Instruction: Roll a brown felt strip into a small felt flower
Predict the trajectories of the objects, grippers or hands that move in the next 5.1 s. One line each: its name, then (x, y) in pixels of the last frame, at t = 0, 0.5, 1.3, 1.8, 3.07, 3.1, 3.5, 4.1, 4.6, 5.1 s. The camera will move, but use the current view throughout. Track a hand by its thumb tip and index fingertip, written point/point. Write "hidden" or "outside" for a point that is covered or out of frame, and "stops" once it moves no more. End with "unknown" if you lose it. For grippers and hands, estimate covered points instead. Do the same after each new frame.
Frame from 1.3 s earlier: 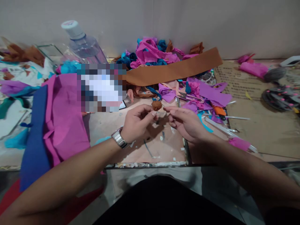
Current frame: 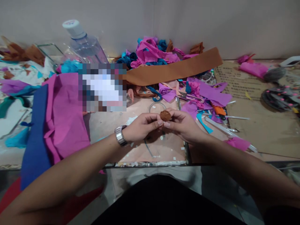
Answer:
small rolled brown felt flower: (165, 116) (162, 117) (161, 120) (161, 122) (165, 120) (165, 120) (161, 121) (160, 124) (166, 117) (162, 121)
left hand: (167, 122)/(162, 128) (162, 119)/(162, 110) (164, 127)/(163, 116) (164, 128)/(166, 120) (163, 128)/(168, 125) (163, 128)/(168, 124) (166, 128)/(166, 118) (167, 129)/(166, 123) (163, 124)/(165, 124) (164, 127)/(167, 117)
right hand: (164, 125)/(163, 120) (166, 121)/(165, 118) (169, 123)/(167, 122) (169, 124)/(169, 120) (168, 123)/(167, 118) (168, 122)/(168, 118) (168, 123)/(167, 121) (166, 122)/(167, 120) (164, 119)/(162, 110) (164, 118)/(163, 116)

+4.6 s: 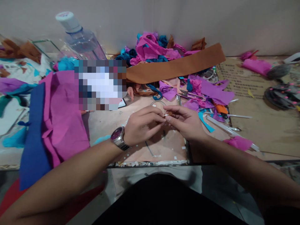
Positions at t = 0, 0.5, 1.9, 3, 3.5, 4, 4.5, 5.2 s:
small rolled brown felt flower: (167, 116) (163, 120) (163, 118) (163, 116) (162, 119) (162, 113) (161, 116) (163, 117)
left hand: (164, 123)/(166, 123) (165, 126)/(168, 116) (165, 124)/(168, 114) (159, 121)/(167, 116) (158, 122)/(169, 117) (162, 123)/(163, 104) (163, 121)/(165, 115) (164, 123)/(166, 115)
right hand: (165, 118)/(163, 108) (165, 117)/(164, 114) (166, 117)/(168, 115) (166, 120)/(165, 120) (162, 122)/(164, 124) (162, 118)/(162, 120) (164, 119)/(163, 114) (165, 119)/(165, 115)

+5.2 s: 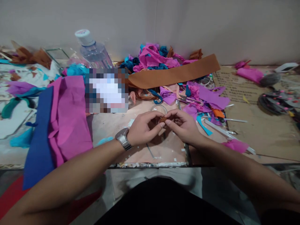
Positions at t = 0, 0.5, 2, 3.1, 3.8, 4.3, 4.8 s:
small rolled brown felt flower: (163, 120) (163, 120) hidden (96, 111) stops
left hand: (164, 125)/(166, 118) (164, 124)/(166, 118) (170, 153)/(163, 150) (169, 149)/(162, 146) (170, 146)/(164, 144) (170, 146)/(167, 144) (170, 145)/(167, 144)
right hand: (166, 121)/(165, 118) (167, 121)/(166, 117) (93, 119)/(88, 119) (82, 105)/(80, 105) (172, 96)/(168, 97) (153, 94)/(147, 90) (149, 93)/(145, 87)

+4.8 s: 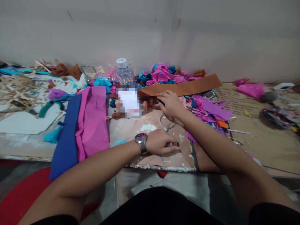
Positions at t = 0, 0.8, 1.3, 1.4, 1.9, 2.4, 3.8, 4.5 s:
long brown felt strip: (180, 88) (196, 23) (186, 90) (185, 97) (167, 117) (167, 120) (170, 113) (170, 117)
left hand: (178, 150)/(175, 149) (174, 127)/(171, 111) (169, 122)/(174, 111) (169, 119)/(175, 114) (169, 116)/(166, 106) (167, 113)/(162, 105) (156, 109)/(153, 100) (157, 110)/(156, 106)
right hand: (160, 103)/(156, 98) (206, 60)/(205, 25) unknown

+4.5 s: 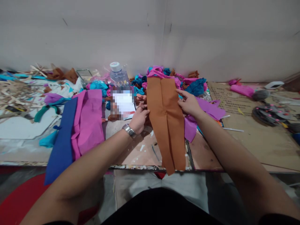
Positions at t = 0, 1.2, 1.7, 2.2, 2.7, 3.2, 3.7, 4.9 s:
long brown felt strip: (165, 117) (166, 117) (166, 108) (167, 108) (167, 109) (165, 106) (160, 98) (162, 94)
small pink-handled scissors: hidden hidden hidden hidden hidden hidden (173, 136) (171, 123)
left hand: (152, 111)/(151, 107) (158, 118)/(157, 106) (157, 115)/(152, 96) (157, 118)/(156, 108) (160, 120)/(159, 114) (161, 124)/(162, 111) (154, 110)/(154, 100) (160, 114)/(158, 101)
right hand: (179, 103)/(175, 90) (177, 100)/(175, 90) (178, 92)/(178, 79) (184, 96)/(180, 90) (189, 114)/(185, 110) (189, 103)/(192, 94) (169, 135)/(167, 130) (170, 124)/(166, 117)

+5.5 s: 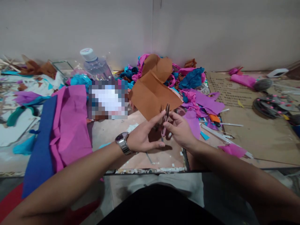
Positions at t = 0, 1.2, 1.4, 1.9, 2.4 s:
small pink-handled scissors: (165, 122) (161, 127) (161, 129) (160, 131) (162, 129)
left hand: (164, 149)/(167, 112) (158, 130)/(152, 102) (154, 124)/(149, 99) (154, 127)/(155, 107) (154, 126)/(153, 104)
right hand: (162, 123)/(162, 115) (158, 131)/(156, 121) (158, 132)/(153, 125) (158, 133)/(152, 126) (159, 127)/(157, 122)

